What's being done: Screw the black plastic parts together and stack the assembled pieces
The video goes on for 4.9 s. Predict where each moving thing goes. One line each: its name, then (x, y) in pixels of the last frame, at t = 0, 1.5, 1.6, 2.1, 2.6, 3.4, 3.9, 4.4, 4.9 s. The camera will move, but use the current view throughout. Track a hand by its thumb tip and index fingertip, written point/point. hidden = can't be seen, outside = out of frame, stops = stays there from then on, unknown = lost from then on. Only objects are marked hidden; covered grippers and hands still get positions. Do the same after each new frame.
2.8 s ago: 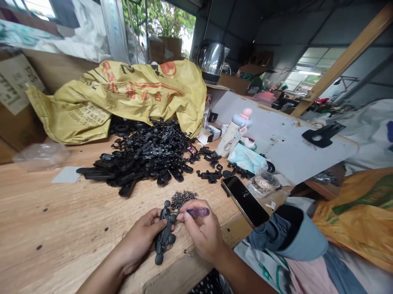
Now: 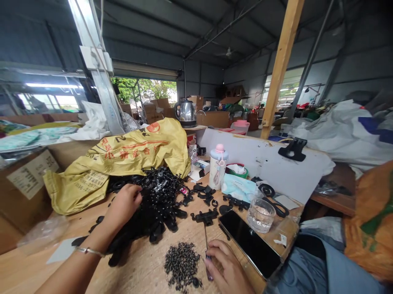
purple-handled screwdriver: (208, 256) (189, 266) stops
right hand: (209, 258)/(206, 258) outside outside outside outside outside outside (180, 292)/outside (188, 288)/outside

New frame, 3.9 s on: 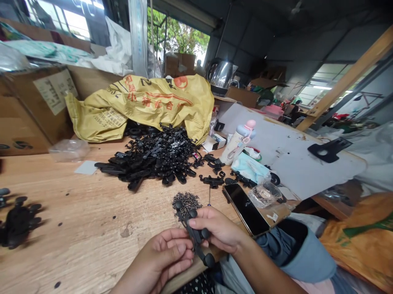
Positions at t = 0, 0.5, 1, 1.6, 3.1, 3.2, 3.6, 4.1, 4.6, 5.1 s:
black clamp mechanism with round knobs: (196, 235) (199, 231) (203, 230) (206, 234) (204, 239) (202, 241) (193, 245) (190, 253) (193, 252) (194, 249)
black oblong cover plate: hidden hidden (137, 192) (145, 208) (176, 247) (177, 247) (180, 248) (178, 250) (180, 251) (180, 246)
black oblong cover plate: hidden hidden hidden (155, 219) (139, 185) stops
left hand: (187, 243)/(188, 235) (144, 190)/(137, 184) (134, 195)/(132, 184) (152, 196)/(151, 192) (176, 238)/(180, 233) unknown
right hand: (187, 221)/(190, 229) (192, 216)/(194, 224) (198, 216)/(198, 224) (202, 220)/(200, 227) (201, 225)/(196, 232) (198, 227)/(193, 235) (190, 232)/(186, 242) (187, 239)/(183, 250) (189, 236)/(189, 246) (189, 237)/(187, 241)

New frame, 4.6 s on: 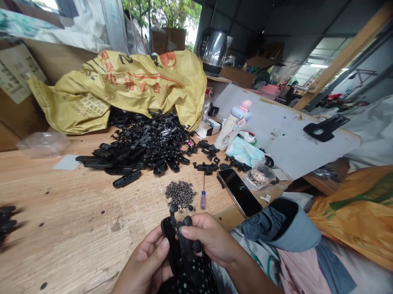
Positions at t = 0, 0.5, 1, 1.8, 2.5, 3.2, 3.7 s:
purple-handled screwdriver: (203, 195) (203, 195) (203, 195) (203, 195) (203, 195) (214, 184) (170, 204)
black clamp mechanism with round knobs: (184, 243) (185, 240) (182, 233) (177, 226) (175, 230) (153, 222) (152, 223)
black oblong cover plate: (171, 243) (171, 238) (171, 228) (172, 224) (170, 228) (150, 223) (149, 224)
left hand: (173, 238)/(176, 217) (171, 230)/(177, 213) (172, 222)/(179, 207) (177, 215)/(185, 213) (174, 212)/(182, 212) (163, 208)/(164, 206) (162, 210)/(164, 211)
right hand: (179, 228)/(180, 237) (180, 229)/(179, 231) (178, 222)/(179, 225) (171, 225)/(185, 219) (165, 230)/(182, 221) (206, 188)/(202, 186) (171, 210)/(167, 203)

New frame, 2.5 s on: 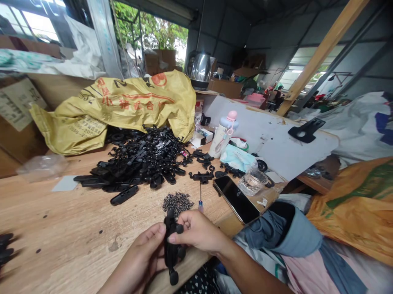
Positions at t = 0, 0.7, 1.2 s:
purple-handled screwdriver: (200, 202) (207, 196) (167, 220)
black clamp mechanism with round knobs: (173, 246) (152, 239) (151, 240)
black oblong cover plate: (168, 243) (149, 240) (148, 241)
left hand: (171, 227)/(179, 226) (161, 223)/(163, 221) (160, 226)/(162, 227)
right hand: (164, 246)/(180, 235) (202, 199)/(198, 198) (169, 224)/(164, 218)

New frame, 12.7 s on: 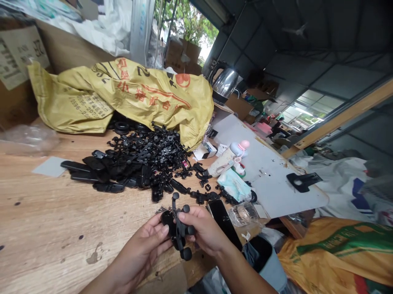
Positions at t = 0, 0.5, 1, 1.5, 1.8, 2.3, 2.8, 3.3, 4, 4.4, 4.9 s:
purple-handled screwdriver: hidden hidden hidden hidden hidden hidden (202, 230) (189, 220) (167, 214) (164, 257) (200, 243)
black oblong cover plate: (169, 226) (168, 225) (171, 229) (170, 229) (171, 230) (169, 237) (144, 241) (135, 238) (136, 237) (137, 238) (74, 243)
black clamp mechanism with round knobs: (181, 226) (178, 230) (181, 232) (179, 233) (178, 233) (174, 239) (146, 242) (138, 238) (140, 237) (140, 238) (79, 241)
left hand: (172, 225)/(176, 210) (172, 224)/(175, 208) (170, 220)/(179, 212) (170, 220)/(178, 214) (171, 222)/(182, 215) (172, 227)/(182, 223) (157, 228)/(157, 226) (148, 226)/(148, 221) (148, 227)/(149, 220) (148, 229)/(146, 223) (84, 229)/(82, 218)
right hand: (179, 213)/(177, 224) (175, 217)/(177, 227) (177, 219)/(181, 228) (174, 223)/(182, 232) (174, 230)/(183, 224) (169, 237)/(180, 230) (199, 224)/(195, 226) (178, 217)/(182, 210) (154, 217)/(154, 219) (152, 260)/(149, 263) (189, 241)/(184, 239)

